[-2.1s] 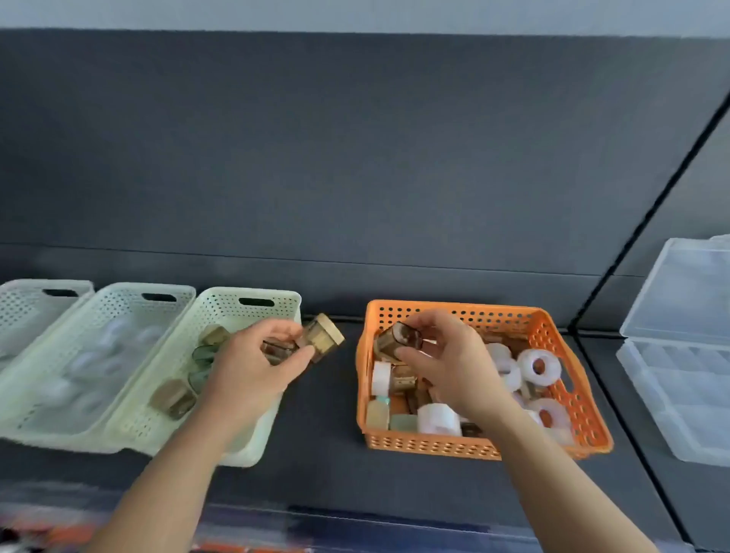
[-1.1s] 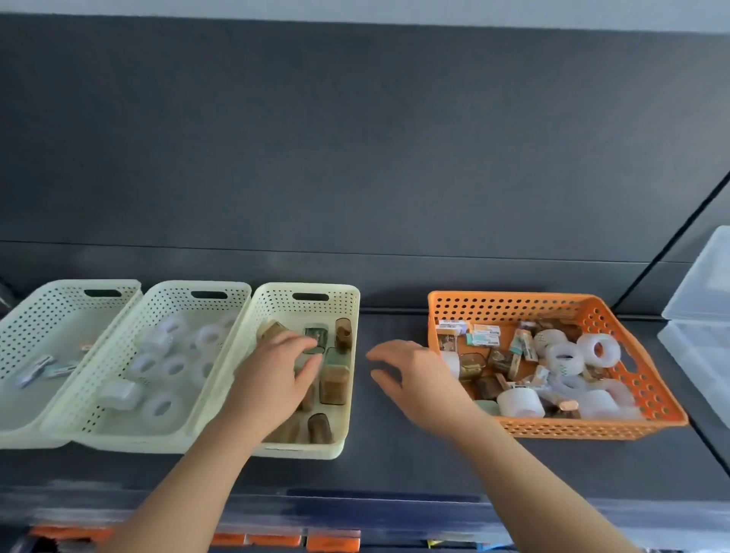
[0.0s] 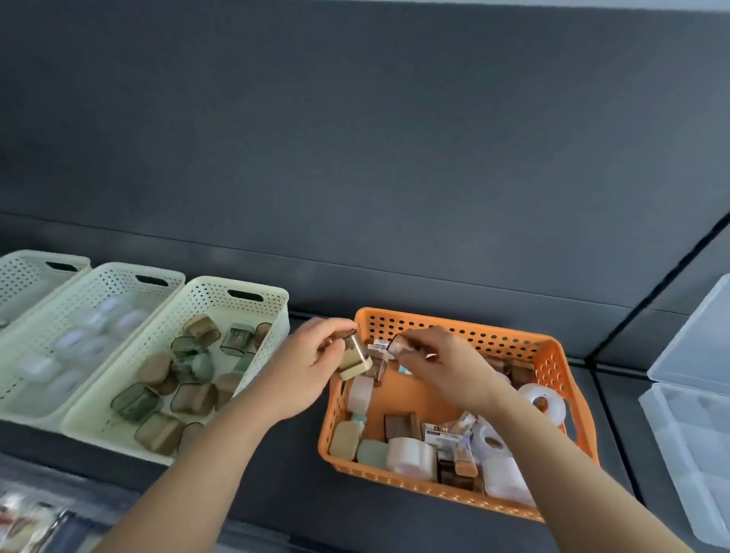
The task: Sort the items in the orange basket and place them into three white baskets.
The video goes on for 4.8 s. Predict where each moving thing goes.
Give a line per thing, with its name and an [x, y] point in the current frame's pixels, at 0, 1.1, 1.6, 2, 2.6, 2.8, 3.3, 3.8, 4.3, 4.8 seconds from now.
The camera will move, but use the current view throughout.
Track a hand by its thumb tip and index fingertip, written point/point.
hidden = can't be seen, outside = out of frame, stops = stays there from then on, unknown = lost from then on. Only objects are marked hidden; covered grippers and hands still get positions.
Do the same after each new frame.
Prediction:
small brown pencil sharpener: [400, 347] [243, 353] stops
bunch of purple and orange erasers: [387, 348] [387, 348] [387, 348] [387, 348] [406, 369] [405, 360] [384, 348] [357, 332] [190, 318] outside
bunch of teal and orange erasers: hidden hidden hidden hidden [469, 380] [466, 365] [420, 361] [413, 379] [259, 312] [11, 296]
left hand: [340, 337]/[359, 319] [213, 327]/[217, 320] [433, 404]/[440, 385] [441, 441]/[448, 428] [403, 371]/[422, 361] [416, 378]/[409, 371] [396, 360]/[391, 350] [372, 338]/[369, 335] [180, 323]/[181, 333] outside
right hand: [398, 353]/[398, 353] [261, 343]/[268, 320] [460, 438]/[464, 427] [475, 451]/[462, 430] [473, 388]/[454, 368] [468, 372]/[453, 354] [425, 360]/[421, 353] [419, 382]/[418, 371] [249, 302]/[260, 319] [5, 294]/[12, 296]

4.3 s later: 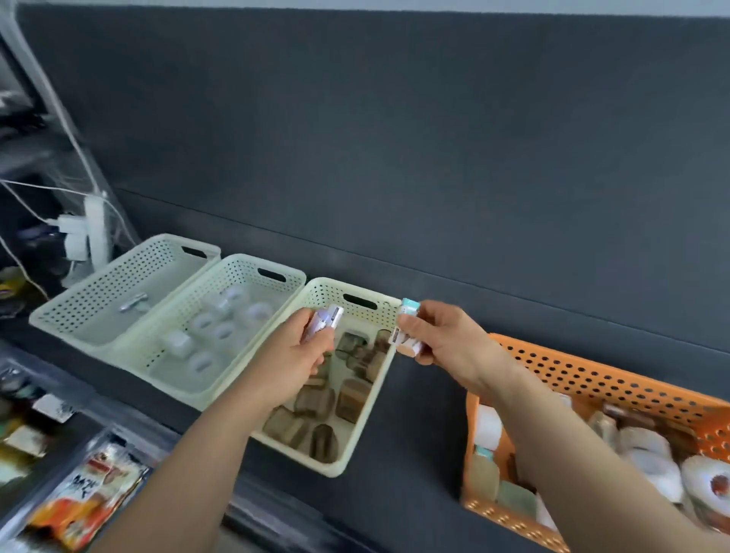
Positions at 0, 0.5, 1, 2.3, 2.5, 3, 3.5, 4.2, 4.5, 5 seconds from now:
bunch of purple and orange erasers: [324, 320] [142, 304] [146, 302] hidden hidden hidden hidden hidden hidden hidden
bunch of teal and orange erasers: [405, 326] [175, 278] [159, 288] hidden hidden hidden hidden hidden hidden hidden
bunch of orange and purple erasers: hidden hidden hidden [525, 380] [529, 386] [524, 395] [533, 399] [527, 408] [554, 391] [547, 406]
bunch of sleeved erasers: hidden hidden hidden [556, 398] [556, 398] [556, 398] [557, 411] [616, 411] [637, 419] [585, 460]
left hand: [333, 327]/[332, 337] [122, 308]/[118, 304] [129, 297]/[124, 296] [538, 380]/[545, 365] [529, 390]/[527, 387] [532, 402]/[526, 387] [537, 387]/[538, 391] [528, 407]/[524, 399] [551, 408]/[561, 399] [556, 415]/[546, 408]
right hand: [399, 316]/[402, 333] [170, 275]/[176, 278] [153, 290]/[163, 288] [621, 431]/[616, 413] [610, 423]/[596, 399] [606, 413]/[588, 392] [565, 406]/[554, 400] [614, 410]/[606, 397] [635, 414]/[619, 395] [570, 483]/[565, 452]

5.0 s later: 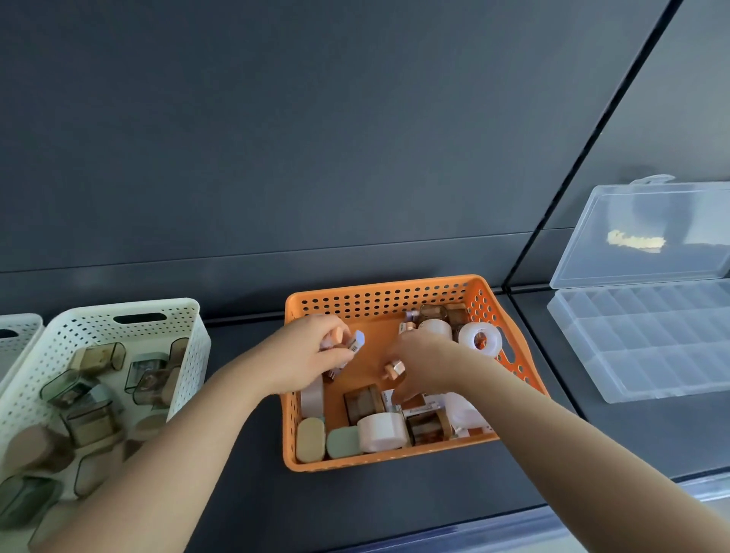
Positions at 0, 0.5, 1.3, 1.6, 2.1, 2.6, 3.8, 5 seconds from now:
bunch of orange and purple erasers: [346, 344] [335, 339] outside outside outside hidden hidden hidden
bunch of sleeved erasers: [395, 369] [391, 367] outside outside outside hidden hidden hidden
pair of clear tape rolls: hidden hidden hidden hidden hidden hidden [425, 361] [80, 372]
clear tape roll: [480, 340] [480, 340] hidden hidden hidden hidden [480, 340] [201, 337]
left hand: [353, 349]/[347, 346] [345, 342]/[347, 331] outside outside outside outside [432, 364]/[422, 361] [89, 370]/[77, 353]
right hand: [387, 396]/[380, 371] [387, 395]/[384, 381] outside outside outside outside [474, 352]/[464, 318] [204, 354]/[202, 303]

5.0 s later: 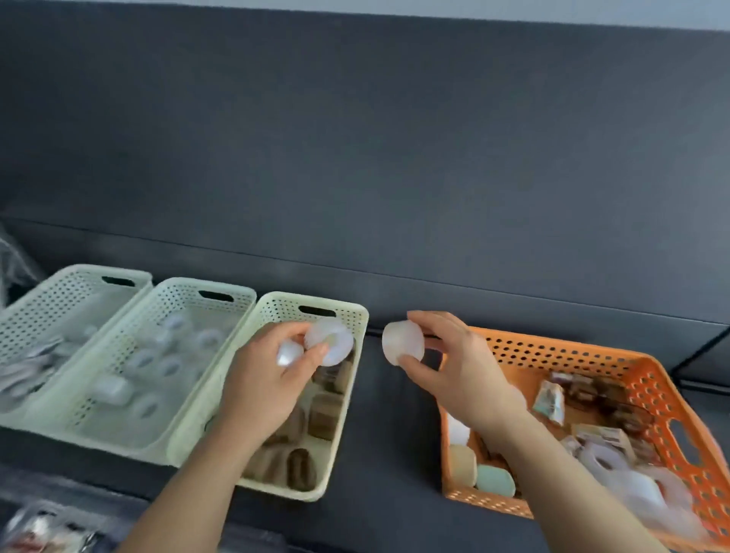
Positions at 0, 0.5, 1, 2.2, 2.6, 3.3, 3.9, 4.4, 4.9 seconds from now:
pair of clear tape rolls: [319, 343] [138, 390] [149, 344] hidden hidden hidden hidden hidden hidden
clear tape roll: [403, 342] [206, 337] [184, 378] hidden hidden hidden hidden hidden hidden
pair of brown pencil sharpeners: hidden hidden hidden [524, 463] [527, 436] [523, 431] [274, 409] [272, 420] hidden
dark brown pencil sharpener: hidden hidden hidden [578, 490] [595, 446] [583, 421] [329, 381] [321, 407] hidden
left hand: [326, 343]/[319, 328] [151, 388]/[153, 382] [152, 359]/[162, 322] [535, 453]/[536, 425] [536, 442]/[545, 422] [545, 456]/[528, 413] [278, 433]/[279, 391] [280, 391]/[287, 353] [505, 395]/[509, 369]
right hand: [401, 357]/[404, 314] [200, 348]/[207, 310] [172, 381]/[180, 354] [578, 489]/[559, 461] [603, 445]/[590, 430] [594, 419]/[583, 398] [339, 387]/[330, 371] [324, 408]/[319, 393] [612, 450]/[601, 422]

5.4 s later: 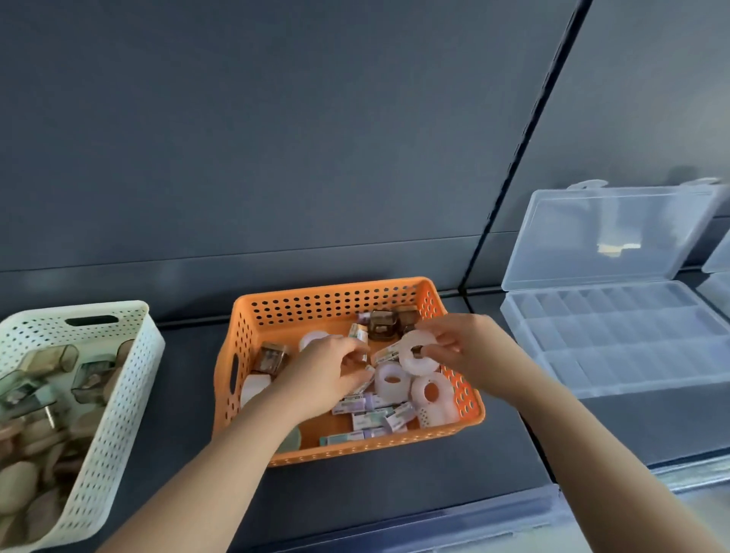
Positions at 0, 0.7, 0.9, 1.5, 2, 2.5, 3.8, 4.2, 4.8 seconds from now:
thin clear tape roll: [419, 351] [444, 328] [440, 326] [237, 341] outside outside hidden hidden hidden
bunch of clear tape rolls: [392, 382] [429, 389] [428, 389] [110, 386] outside outside hidden hidden hidden
left hand: [374, 370]/[375, 342] [438, 373]/[410, 377] [426, 382]/[414, 381] [99, 378]/[97, 376] outside outside [349, 341]/[346, 318] [357, 341]/[348, 330] [350, 347]/[343, 328]
right hand: [428, 349]/[414, 332] [453, 323]/[441, 313] [449, 321]/[438, 311] [244, 333]/[242, 322] outside outside [394, 350]/[389, 331] [380, 346]/[372, 338] [386, 343]/[371, 341]

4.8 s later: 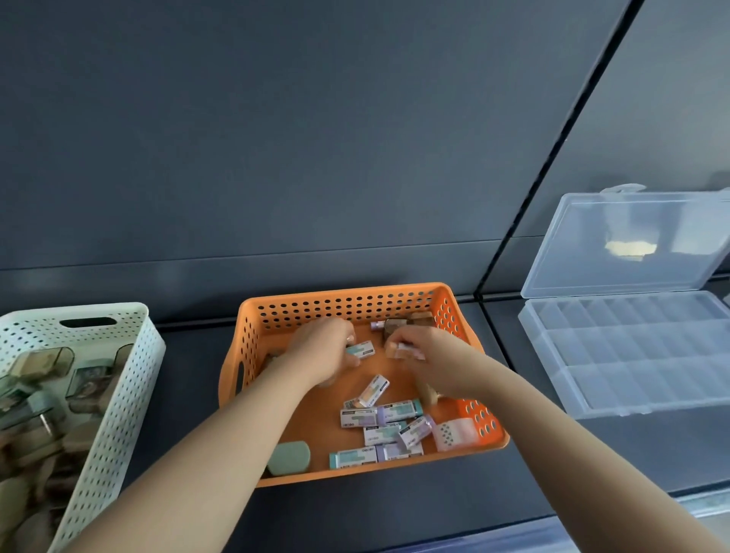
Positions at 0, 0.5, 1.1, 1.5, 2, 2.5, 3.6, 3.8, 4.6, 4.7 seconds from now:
bunch of teal and orange erasers: [358, 350] [302, 352] outside outside outside hidden hidden hidden hidden hidden
bunch of orange erasers: [404, 349] [366, 375] [11, 380] outside outside outside hidden hidden hidden hidden
left hand: [361, 356]/[353, 335] [314, 360]/[308, 347] outside outside outside outside outside outside/[3, 446] [391, 339]/[407, 304] [395, 339]/[413, 309]
right hand: [401, 354]/[386, 352] [367, 382]/[371, 374] outside/[13, 390] outside outside outside outside [130, 551]/[183, 478] [433, 370]/[444, 336] [431, 361]/[438, 329]

